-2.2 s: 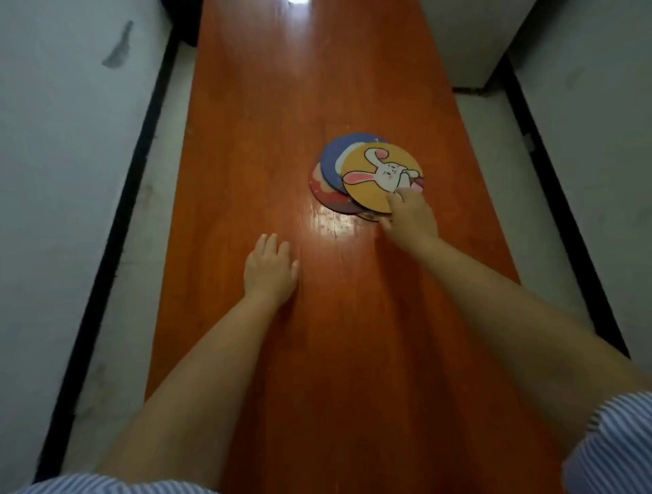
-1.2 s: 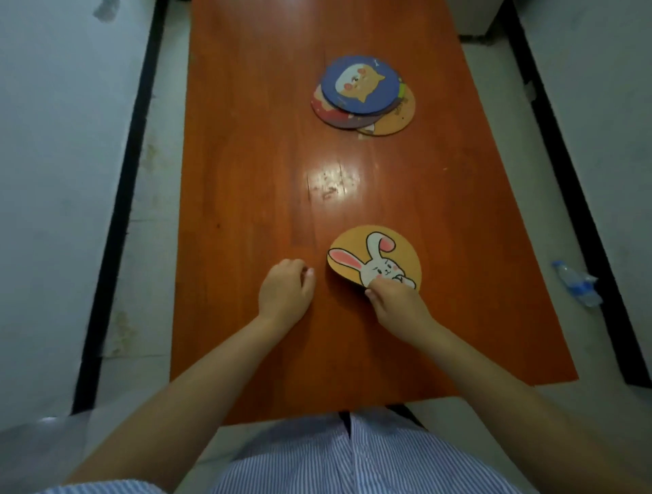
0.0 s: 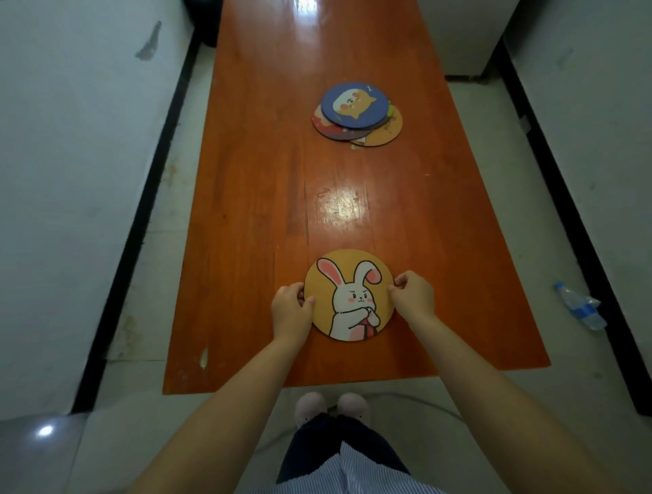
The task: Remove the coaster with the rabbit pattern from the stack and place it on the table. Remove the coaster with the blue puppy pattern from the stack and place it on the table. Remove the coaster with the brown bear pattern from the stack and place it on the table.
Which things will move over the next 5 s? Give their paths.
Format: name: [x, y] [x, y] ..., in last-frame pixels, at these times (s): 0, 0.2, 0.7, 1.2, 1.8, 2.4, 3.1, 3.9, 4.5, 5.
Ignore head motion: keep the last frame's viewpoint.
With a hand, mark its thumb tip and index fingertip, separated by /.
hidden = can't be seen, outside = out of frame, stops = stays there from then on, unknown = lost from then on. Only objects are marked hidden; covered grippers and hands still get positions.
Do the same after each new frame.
blue puppy coaster: [354, 106] [354, 106] [354, 106] [354, 106] [354, 106] [355, 105] [278, 139] [253, 177] [251, 176] [249, 170]
left hand: [311, 294]/[304, 286] [310, 290]/[298, 278] [195, 258]/[200, 253] [146, 220]/[157, 216] [235, 115]/[240, 115] [277, 99]/[293, 95] [264, 116]/[278, 113] [257, 153]/[261, 155] [253, 153]/[263, 148] [262, 83]/[272, 82]
right hand: [390, 284]/[394, 284] [394, 284]/[399, 270] [252, 254]/[261, 240] [204, 238]/[222, 224] [286, 126]/[298, 135] [327, 119]/[341, 120] [259, 170]/[262, 159] [227, 211]/[233, 205] [225, 211]/[229, 206] [287, 115]/[291, 125]

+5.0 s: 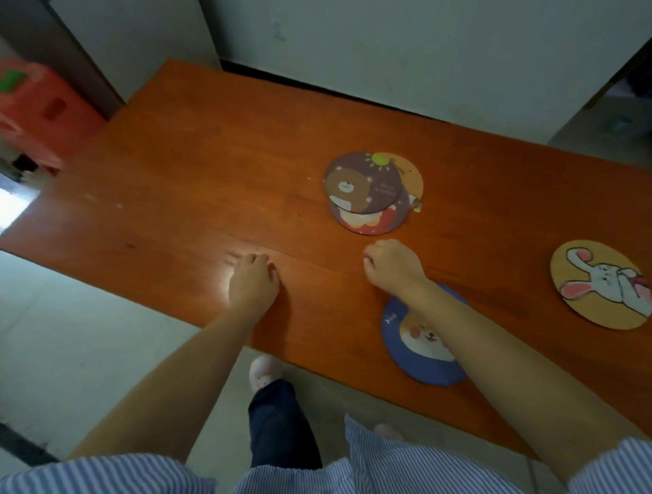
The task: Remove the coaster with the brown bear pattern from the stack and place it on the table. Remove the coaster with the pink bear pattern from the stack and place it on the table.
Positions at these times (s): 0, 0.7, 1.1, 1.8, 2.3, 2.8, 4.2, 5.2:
brown bear coaster: [363, 182] [360, 180] [297, 179] [210, 254] [212, 254] [214, 256] stops
left hand: [271, 266]/[264, 255] [210, 223]/[208, 205] [210, 223]/[208, 204] [179, 253]/[180, 251] [175, 243]/[180, 237] [175, 245]/[181, 238] outside/[8, 131] [205, 105]/[218, 108]
right hand: [368, 254]/[372, 257] [349, 206]/[350, 197] [293, 201]/[294, 203] [243, 263]/[266, 260] [251, 262]/[257, 270] [254, 264]/[264, 269] [92, 140]/[112, 130] [211, 137]/[222, 148]

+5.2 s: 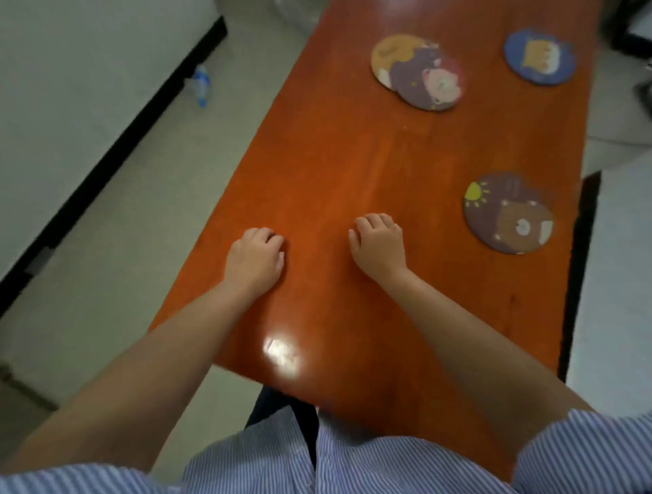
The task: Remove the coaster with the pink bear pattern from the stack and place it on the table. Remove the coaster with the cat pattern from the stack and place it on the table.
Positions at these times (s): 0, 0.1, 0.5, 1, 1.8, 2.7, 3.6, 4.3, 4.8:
pink bear coaster: [426, 78] [426, 78] [426, 78] [430, 76] [337, 270] [365, 310] stops
left hand: [278, 251]/[276, 239] [299, 220]/[298, 208] [350, 145]/[346, 128] [351, 146]/[347, 131] [268, 237]/[271, 235] [327, 287]/[324, 285] [259, 214]/[267, 208] [293, 97]/[304, 96] [366, 35]/[380, 30]
right hand: [353, 228]/[358, 223] [368, 210]/[374, 204] [403, 127]/[413, 122] [433, 101]/[424, 100] [332, 234]/[326, 249] [404, 319]/[409, 324] [301, 224]/[323, 209] [327, 169]/[331, 182] [382, 88]/[398, 80]

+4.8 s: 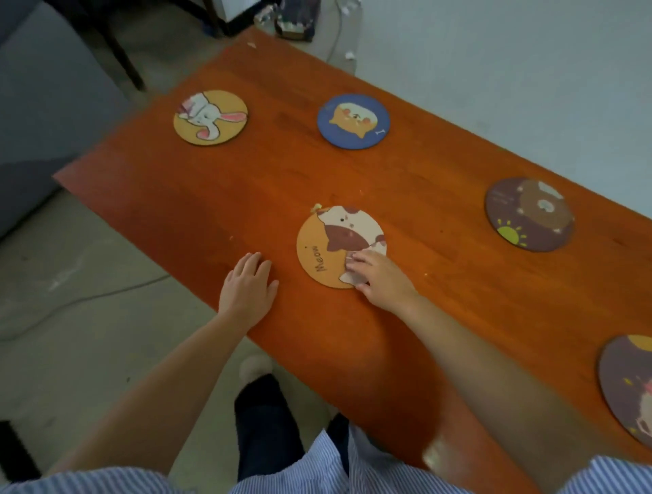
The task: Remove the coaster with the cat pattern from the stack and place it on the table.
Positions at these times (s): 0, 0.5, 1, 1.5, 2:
orange cat coaster: [341, 247] [331, 273] [310, 288] [332, 301] [343, 314]
left hand: [277, 277]/[267, 257] [263, 268]/[272, 246] [286, 277]/[291, 260] [311, 264]/[320, 255] [324, 273]/[332, 267]
right hand: [356, 281]/[346, 260] [322, 308]/[321, 298] [350, 304]/[353, 306] [377, 332]/[371, 330] [386, 341]/[387, 345]

